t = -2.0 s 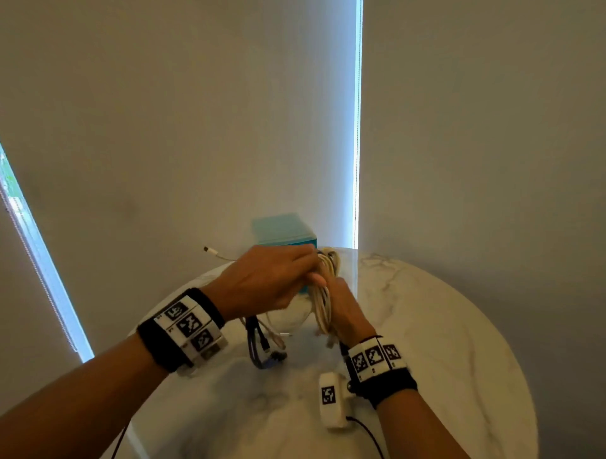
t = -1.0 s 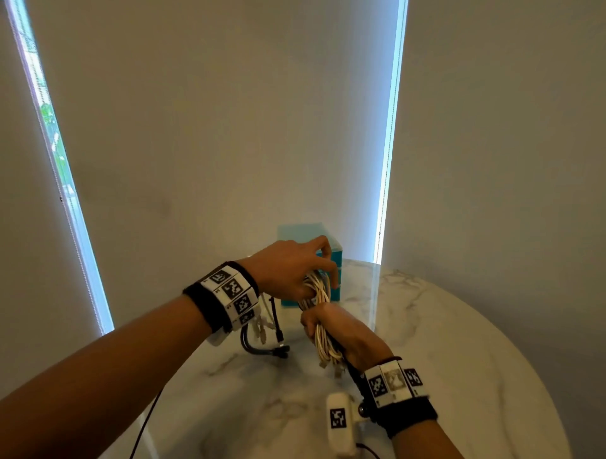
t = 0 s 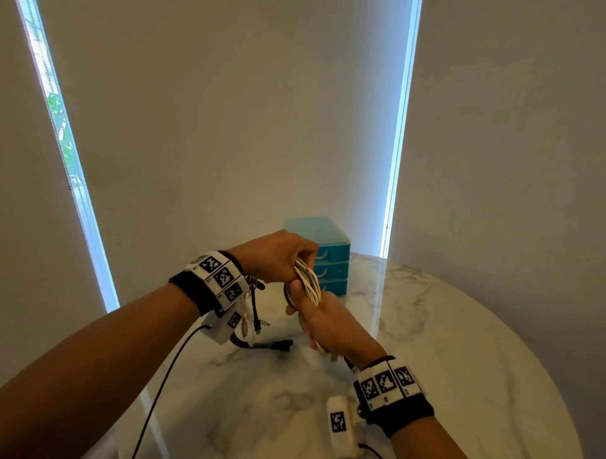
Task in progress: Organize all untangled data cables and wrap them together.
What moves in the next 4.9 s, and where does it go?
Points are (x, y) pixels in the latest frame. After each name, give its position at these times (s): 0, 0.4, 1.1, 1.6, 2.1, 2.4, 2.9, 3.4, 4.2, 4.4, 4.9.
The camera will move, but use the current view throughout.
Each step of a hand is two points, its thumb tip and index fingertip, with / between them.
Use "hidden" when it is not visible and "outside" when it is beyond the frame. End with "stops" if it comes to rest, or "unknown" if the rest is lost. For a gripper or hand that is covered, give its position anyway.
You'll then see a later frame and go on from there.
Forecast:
bundle of white and dark data cables: (303, 295) (302, 301) (352, 291) (351, 296) (355, 301) (337, 316) (328, 325) (310, 319) (359, 305) stops
left hand: (307, 283)/(304, 272) (302, 299)/(319, 279) (341, 254)/(341, 294) (333, 266)/(343, 298) (326, 275)/(349, 280) (334, 292)/(339, 266) (320, 298)/(333, 281) (307, 273)/(312, 261) (343, 312)/(339, 322) (328, 298)/(330, 310) (344, 326)/(342, 320)
right hand: (295, 282)/(289, 314) (302, 281)/(290, 321) (366, 261)/(343, 297) (357, 262)/(345, 302) (336, 279)/(338, 293) (317, 311)/(321, 317) (305, 335)/(317, 325) (283, 325)/(299, 323) (340, 285)/(334, 285) (341, 279)/(336, 278) (352, 279)/(337, 278)

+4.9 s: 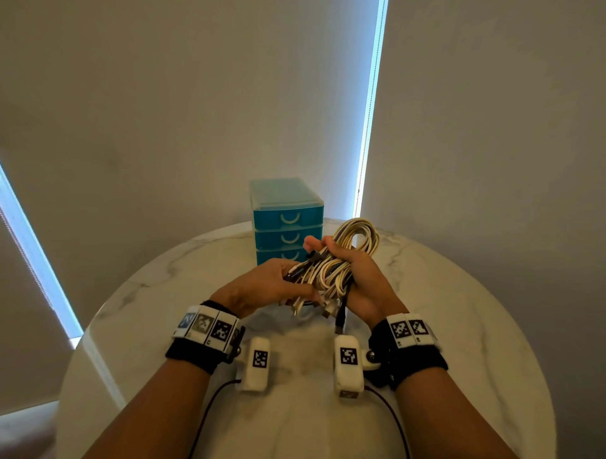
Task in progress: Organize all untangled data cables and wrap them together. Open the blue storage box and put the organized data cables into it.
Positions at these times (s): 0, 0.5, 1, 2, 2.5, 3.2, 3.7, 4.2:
bundle of white and dark data cables: (338, 265) (349, 257) (356, 253) (328, 271) (319, 275) (320, 271) (324, 268) (328, 267)
blue plastic drawer with white handle: (289, 217) (289, 217) (289, 217) (289, 217) (289, 217) (289, 217) (298, 214) (302, 233)
left hand: (321, 292)/(318, 285) (319, 263)/(318, 269) (317, 278)/(313, 294) (298, 252)/(300, 267) (297, 265)/(295, 259) (297, 213)/(295, 212) (286, 238)/(293, 217) (279, 224)/(279, 209)
right hand: (328, 241)/(311, 242) (340, 235)/(332, 245) (350, 229)/(345, 241) (313, 286)/(317, 286) (285, 285)/(294, 280) (306, 251)/(295, 248) (313, 242)/(303, 242) (328, 246)/(312, 255)

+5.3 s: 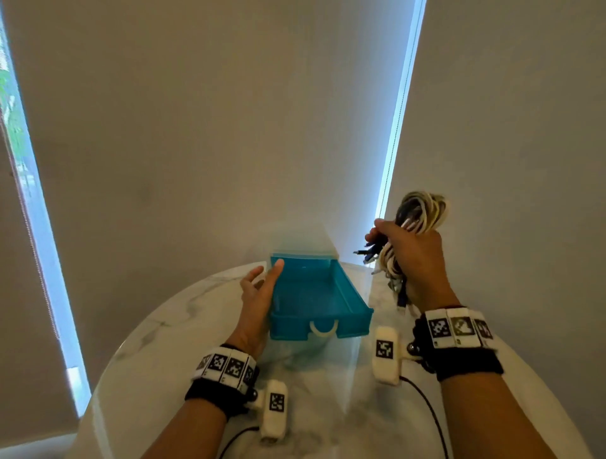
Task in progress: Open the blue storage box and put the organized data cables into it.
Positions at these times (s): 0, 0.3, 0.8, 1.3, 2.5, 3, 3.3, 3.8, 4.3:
bundle of white and dark data cables: (405, 237) (306, 224) (292, 244) (310, 235) (311, 239) (300, 265) (296, 277) (307, 281) (310, 280)
blue plastic drawer with white handle: (316, 301) (312, 302) (315, 308) (315, 302) (299, 307) (307, 308) (309, 308) (314, 304) (318, 304)
left hand: (282, 262)/(268, 270) (279, 260)/(282, 269) (269, 270)/(278, 270) (278, 267)/(289, 266) (273, 273)/(289, 273) (277, 271)/(290, 278) (271, 261)/(293, 268) (286, 265)/(306, 268) (288, 250)/(289, 254)
right hand: (376, 224)/(371, 236) (293, 247)/(309, 245) (262, 264)/(263, 249) (284, 251)/(290, 249) (293, 258)/(286, 254) (291, 290)/(273, 253) (299, 295)/(274, 253) (333, 272)/(322, 249) (323, 260)/(317, 261)

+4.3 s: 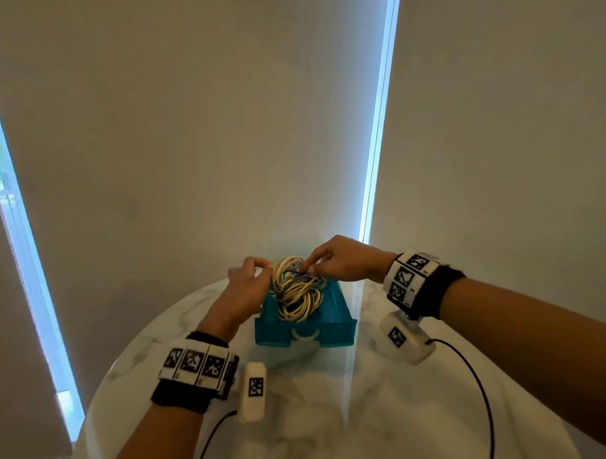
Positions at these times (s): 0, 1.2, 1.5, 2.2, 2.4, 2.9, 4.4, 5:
bundle of white and dark data cables: (297, 289) (307, 291) (307, 294) (305, 295) (308, 293) (308, 294) (323, 284) (311, 285)
blue plastic drawer with white handle: (305, 312) (306, 310) (306, 311) (308, 314) (309, 313) (311, 313) (331, 302) (312, 299)
blue storage box with translucent top: (301, 265) (298, 268) (297, 268) (299, 267) (300, 267) (299, 271) (295, 275) (296, 280)
left hand: (275, 261)/(276, 264) (288, 271)/(278, 285) (293, 279)/(281, 273) (297, 268)/(286, 249) (303, 272)/(290, 249) (314, 263)/(296, 240) (297, 253)/(291, 248) (302, 260)/(306, 247)
right hand: (309, 268)/(303, 270) (322, 261)/(322, 284) (298, 280)/(331, 279) (298, 280)/(307, 291) (318, 256)/(313, 276) (307, 271)/(331, 260) (343, 321)/(314, 273) (316, 314)/(302, 266)

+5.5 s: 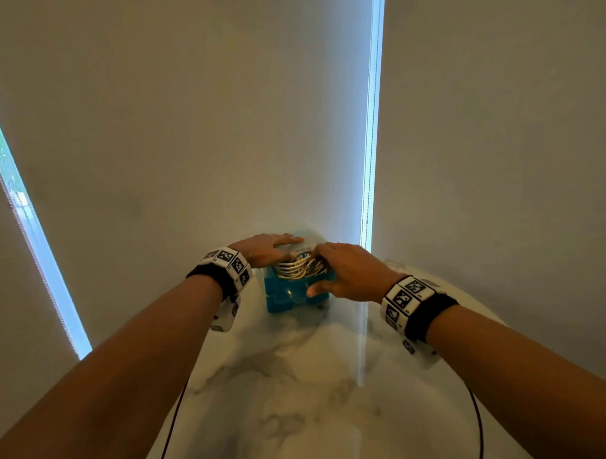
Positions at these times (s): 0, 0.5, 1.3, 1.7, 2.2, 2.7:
blue plastic drawer with white handle: (302, 281) (298, 277) (296, 275) (296, 273) (295, 270) (293, 256)
left hand: (295, 256)/(301, 238) (297, 243)/(299, 237) (300, 255)/(301, 237) (291, 258)/(300, 238) (296, 256)/(300, 237) (283, 260)/(296, 237)
right hand: (307, 292)/(312, 259) (304, 285)/(312, 257) (304, 273)/(297, 254) (302, 272)/(301, 250) (298, 264)/(308, 258) (314, 290)/(329, 295)

